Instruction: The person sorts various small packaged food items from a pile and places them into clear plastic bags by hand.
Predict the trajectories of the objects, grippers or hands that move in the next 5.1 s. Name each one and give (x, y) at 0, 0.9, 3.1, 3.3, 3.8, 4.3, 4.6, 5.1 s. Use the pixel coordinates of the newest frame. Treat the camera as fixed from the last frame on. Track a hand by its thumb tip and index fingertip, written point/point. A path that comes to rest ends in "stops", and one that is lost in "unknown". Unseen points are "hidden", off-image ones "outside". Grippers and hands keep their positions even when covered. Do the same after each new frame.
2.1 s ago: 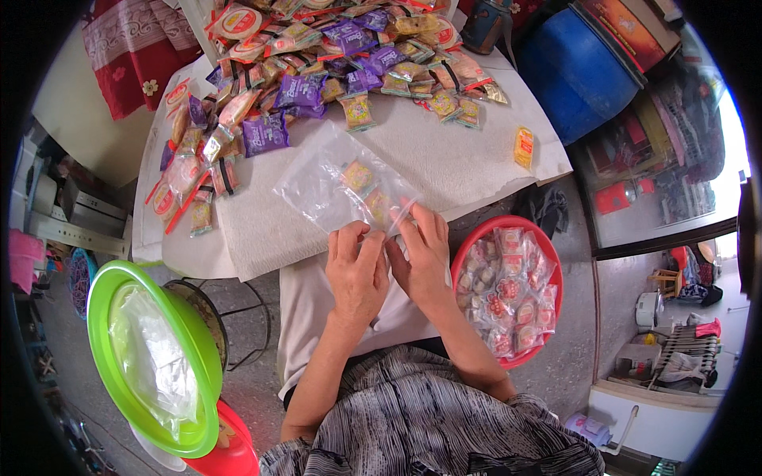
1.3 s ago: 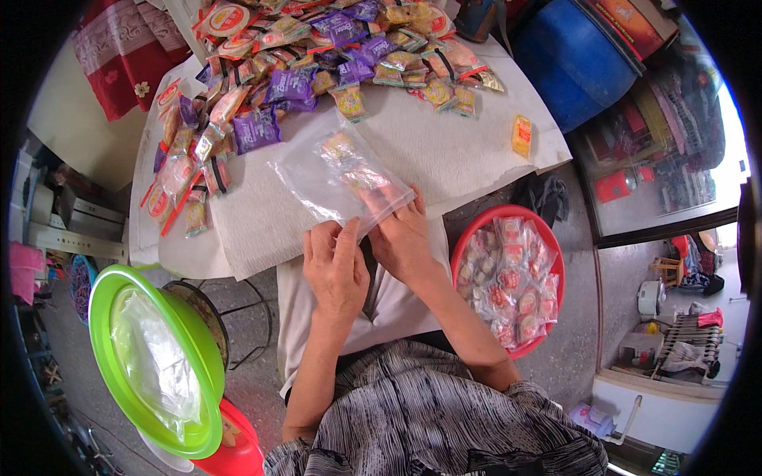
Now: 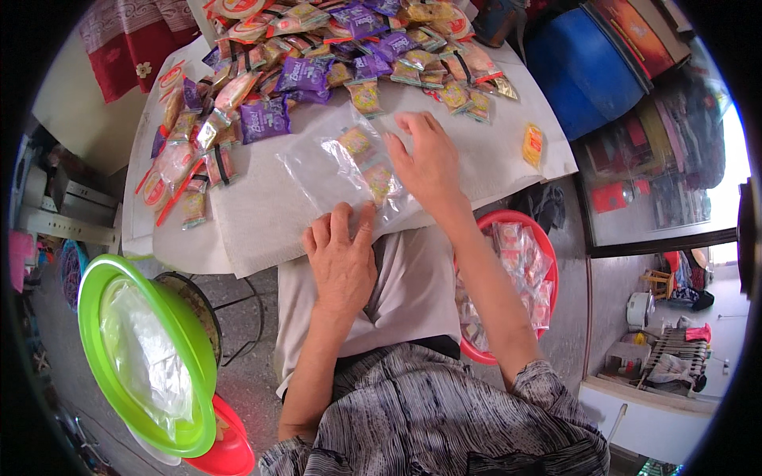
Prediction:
small yellow snack packet: (364, 96) (423, 191) (317, 169) (316, 171) (313, 161) stops
small yellow snack packet: (454, 95) (454, 95) (454, 95) (454, 95) (454, 95) (454, 95) (449, 93) (446, 123)
left hand: (358, 244)/(367, 208) (344, 243)/(345, 236) (349, 245)/(342, 217) (350, 240)/(336, 198) (350, 231)/(337, 181) (346, 246)/(332, 228) (342, 248)/(334, 236) (348, 247)/(338, 237)
right hand: (390, 138)/(399, 121) (438, 207)/(440, 195) (375, 239)/(366, 210) (363, 234)/(361, 209) (365, 238)/(360, 216) (465, 153)/(473, 138) (442, 109)/(458, 90) (443, 131)/(455, 117)

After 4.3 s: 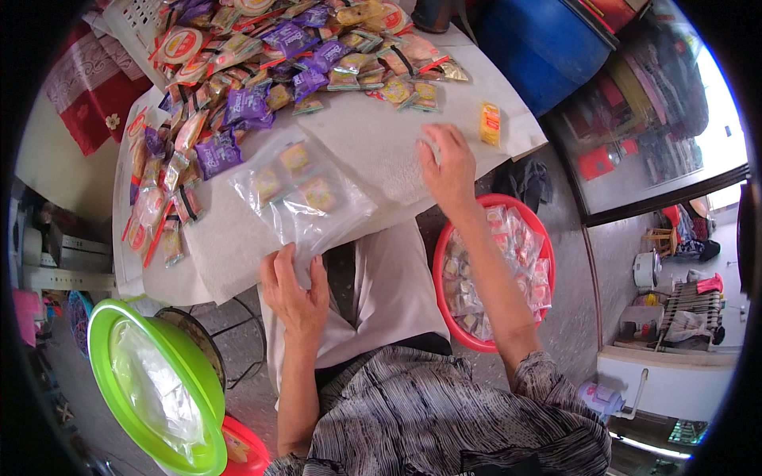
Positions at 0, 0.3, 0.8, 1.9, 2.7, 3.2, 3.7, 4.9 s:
clear plastic bag: (304, 193) (303, 196) (306, 192) (302, 192) (305, 194) (299, 195) (297, 189) (325, 246)
small yellow snack packet: (294, 157) (294, 157) (294, 157) (294, 157) (294, 157) (294, 157) (294, 157) (312, 216)
small yellow snack packet: (317, 194) (317, 194) (317, 194) (317, 194) (317, 194) (317, 194) (300, 178) (365, 248)
small yellow snack packet: (267, 184) (267, 184) (267, 184) (267, 184) (267, 184) (267, 184) (267, 184) (296, 259)
small yellow snack packet: (398, 92) (394, 89) (396, 121) (347, 238) (299, 227) (290, 227) (275, 208) (337, 277)
left hand: (311, 261)/(294, 246) (308, 263)/(298, 253) (314, 261)/(302, 253) (316, 259)/(309, 254) (315, 262)/(309, 259) (311, 268)/(304, 262) (307, 267)/(304, 262) (362, 306)/(362, 299)
right hand: (418, 147)/(423, 130) (392, 107)/(404, 85) (396, 129)/(406, 112) (346, 243)/(354, 229) (329, 253)/(318, 241) (316, 253)/(302, 225) (301, 231)/(284, 199) (364, 248)/(337, 238)

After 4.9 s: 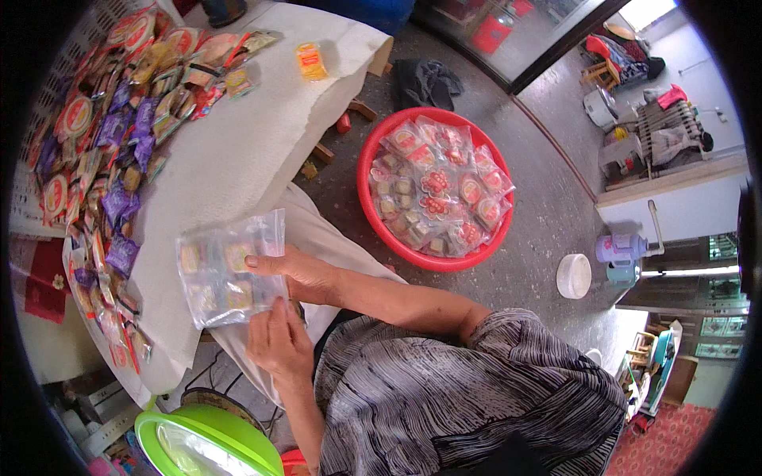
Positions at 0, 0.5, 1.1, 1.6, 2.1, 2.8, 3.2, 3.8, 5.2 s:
clear plastic bag: (232, 269) (346, 245) (404, 180) (396, 184) hidden hidden hidden hidden hidden
small yellow snack packet: (190, 257) (315, 218) hidden hidden hidden hidden hidden hidden hidden
small yellow snack packet: (239, 257) (356, 222) hidden hidden hidden hidden hidden hidden hidden
small yellow snack packet: (202, 299) (318, 258) hidden hidden hidden hidden hidden hidden hidden
small yellow snack packet: (238, 294) (349, 260) hidden hidden hidden hidden hidden hidden hidden
clear plastic bag: hidden hidden hidden hidden hidden (203, 451) (205, 434) (163, 419) (198, 289)
left hand: (284, 304)/(278, 298) (321, 307)/(307, 295) (206, 244)/(193, 234) (211, 248)/(195, 236) (229, 238)/(207, 229) (203, 435)/(199, 437) (218, 434)/(221, 438) (190, 431)/(191, 434) (224, 301)/(222, 303)
right hand: (249, 254)/(232, 257) (371, 227)/(341, 221) (422, 169)/(412, 167) (414, 202)/(421, 186) (385, 203)/(383, 197) (390, 208)/(385, 201) (378, 215)/(371, 208) (365, 192)/(363, 191) (250, 262)/(255, 263)

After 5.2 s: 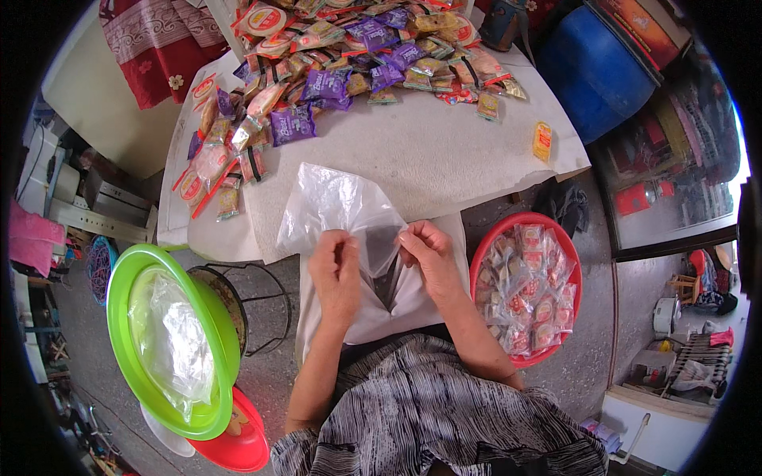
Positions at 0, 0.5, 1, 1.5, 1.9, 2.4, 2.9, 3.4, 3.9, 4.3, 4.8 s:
clear plastic bag: (339, 214) (360, 180) (370, 167) (375, 162) (373, 165) (372, 168) (375, 168) (379, 176) (374, 170) (364, 165) (356, 171)
purple snack packet: (292, 125) (292, 125) (292, 125) (293, 125) (300, 127) (423, 219) (432, 224) (409, 200) (386, 184) (357, 169) (352, 162)
left hand: (356, 243)/(352, 242) (372, 233)/(375, 217) (366, 221)/(370, 198) (375, 218)/(374, 198) (374, 221)/(371, 196) (377, 224)/(376, 221) (389, 224)/(389, 215) (404, 230)/(405, 216) (393, 222)/(393, 209) (396, 216)/(393, 209) (349, 191)/(331, 167)
right hand: (402, 234)/(401, 238) (419, 216)/(423, 200) (403, 193)/(411, 175) (312, 128)/(326, 115) (315, 130)/(327, 131) (445, 229)/(443, 235) (451, 234)/(448, 237) (427, 215)/(425, 211) (414, 235)/(410, 215) (381, 223)/(374, 194) (379, 210)/(373, 184)

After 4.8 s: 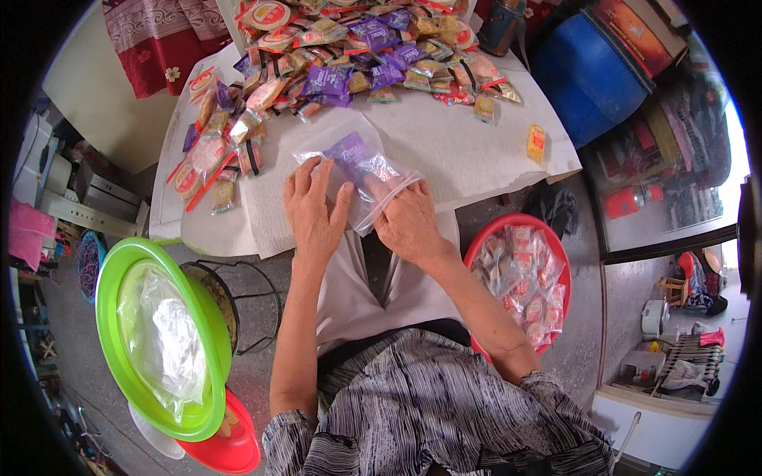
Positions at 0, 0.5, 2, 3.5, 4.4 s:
clear plastic bag: (355, 167) (356, 164) (376, 171) (363, 174) (358, 171)
purple snack packet: (326, 81) (326, 81) (341, 89) (377, 208) (377, 192)
left hand: (348, 186)/(330, 162) (353, 189)/(337, 154) (364, 203)/(338, 160) (366, 227)/(362, 226) (365, 232)/(359, 224)
right hand: (376, 206)/(371, 180) (372, 200)/(366, 173) (351, 101)/(361, 79) (394, 231)/(403, 208) (384, 219)/(402, 193)

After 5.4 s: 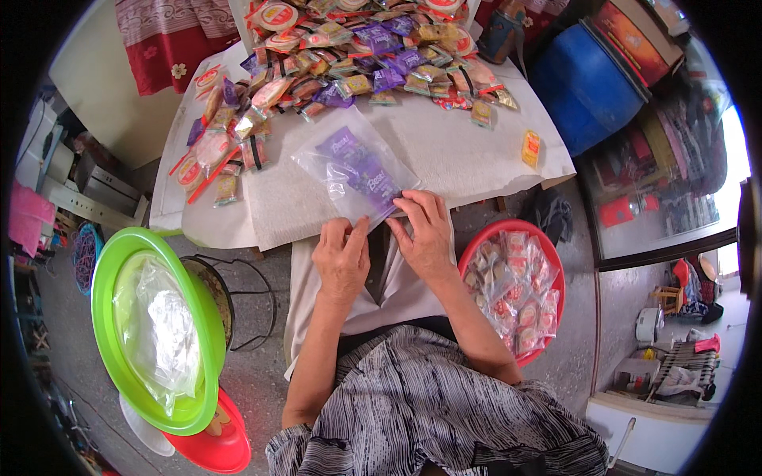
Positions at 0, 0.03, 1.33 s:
clear plastic bag: (355, 167) (355, 166) (369, 202)
purple snack packet: (343, 151) (344, 151) (363, 186)
purple snack packet: (374, 184) (374, 184) (391, 215)
left hand: (360, 234)/(365, 217) (361, 235)/(366, 218) (388, 264)/(393, 255)
right hand: (394, 220)/(398, 198) (395, 221)/(398, 199) (414, 212)/(394, 218)

